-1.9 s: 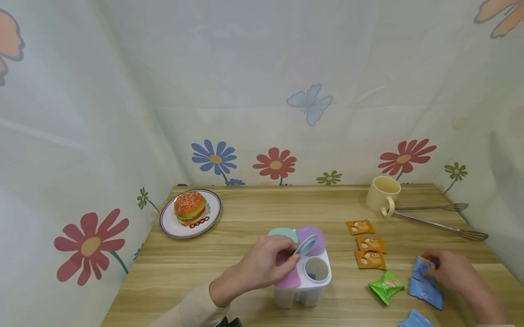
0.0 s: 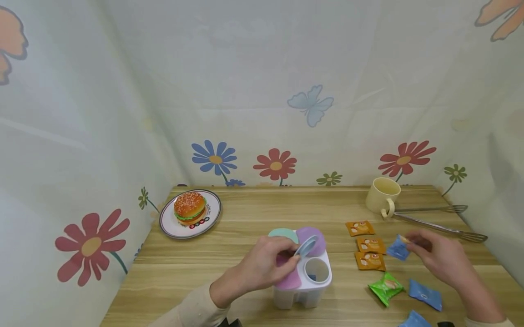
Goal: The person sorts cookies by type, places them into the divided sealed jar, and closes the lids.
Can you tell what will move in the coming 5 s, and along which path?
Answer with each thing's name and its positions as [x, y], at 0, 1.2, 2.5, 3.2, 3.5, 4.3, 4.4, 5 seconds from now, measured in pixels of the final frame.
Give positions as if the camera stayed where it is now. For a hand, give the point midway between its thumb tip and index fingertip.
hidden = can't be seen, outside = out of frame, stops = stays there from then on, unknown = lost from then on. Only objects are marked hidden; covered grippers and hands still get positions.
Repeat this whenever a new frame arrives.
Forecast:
blue cookie packet: [399, 249] [377, 240] [355, 244] [344, 247] [337, 250] [321, 256] [320, 257] [318, 263]
right hand: [395, 239] [377, 233] [356, 239] [346, 243] [339, 244] [322, 251] [321, 253] [317, 256]

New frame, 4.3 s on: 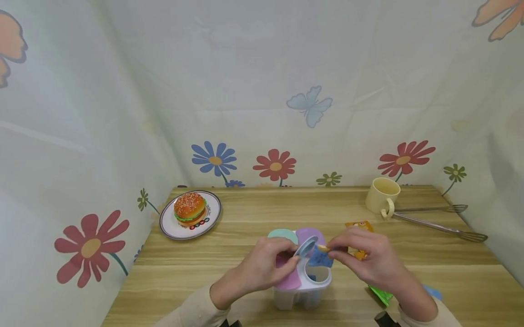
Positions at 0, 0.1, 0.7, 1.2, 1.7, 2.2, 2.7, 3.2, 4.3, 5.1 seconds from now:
blue cookie packet: [321, 256] [320, 257] [318, 263] [317, 267] hidden hidden hidden hidden hidden hidden
right hand: [322, 251] [321, 252] [317, 256] [315, 262] [316, 265] [321, 260] [337, 253] [351, 251] [378, 249] [393, 255]

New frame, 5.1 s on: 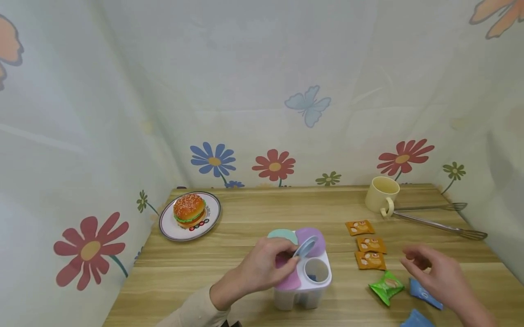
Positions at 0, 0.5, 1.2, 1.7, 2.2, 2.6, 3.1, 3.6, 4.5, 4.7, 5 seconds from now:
blue cookie packet: [423, 293] [423, 293] [423, 293] [423, 293] [422, 294] [421, 294] [423, 291] [415, 274] [390, 252] [386, 250] [380, 248]
right hand: [392, 254] [399, 262] [403, 270] [405, 277] [407, 284] [407, 285] [408, 280] [409, 272] [387, 246] [383, 244] [377, 242]

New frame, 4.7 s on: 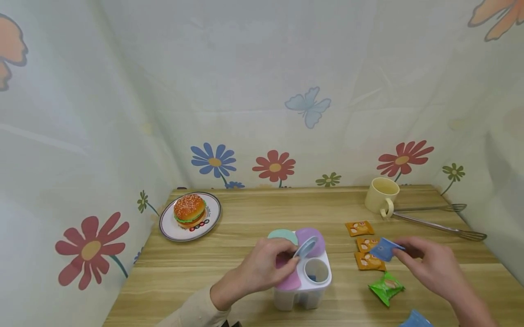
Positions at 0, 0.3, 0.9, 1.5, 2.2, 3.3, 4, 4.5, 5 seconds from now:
blue cookie packet: [386, 250] [379, 247] [367, 246] [352, 248] [335, 253] [318, 259] [318, 263] [319, 267] hidden
right hand: [382, 245] [377, 243] [365, 241] [352, 245] [335, 250] [318, 256] [318, 258] [317, 263] [318, 265]

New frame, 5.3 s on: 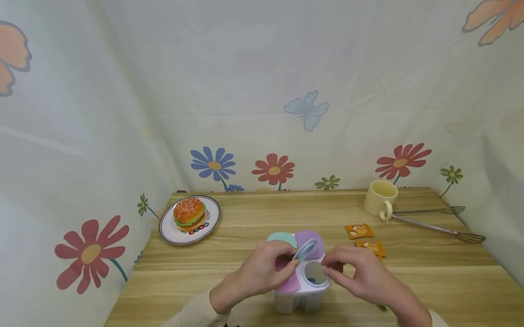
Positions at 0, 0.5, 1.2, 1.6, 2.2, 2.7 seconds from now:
right hand: [316, 268] [323, 263] [341, 260] [353, 260] [371, 267] [380, 277]

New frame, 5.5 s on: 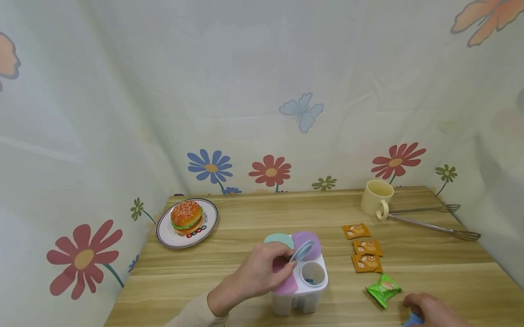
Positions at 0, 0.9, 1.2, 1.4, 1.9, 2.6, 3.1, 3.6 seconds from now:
blue cookie packet: [413, 321] [412, 321] [410, 318] [410, 317] [407, 316] [403, 313] [395, 299] [381, 285]
right hand: [394, 314] [395, 319] [393, 314] [392, 311] [393, 307] [390, 305] [382, 295] [374, 286]

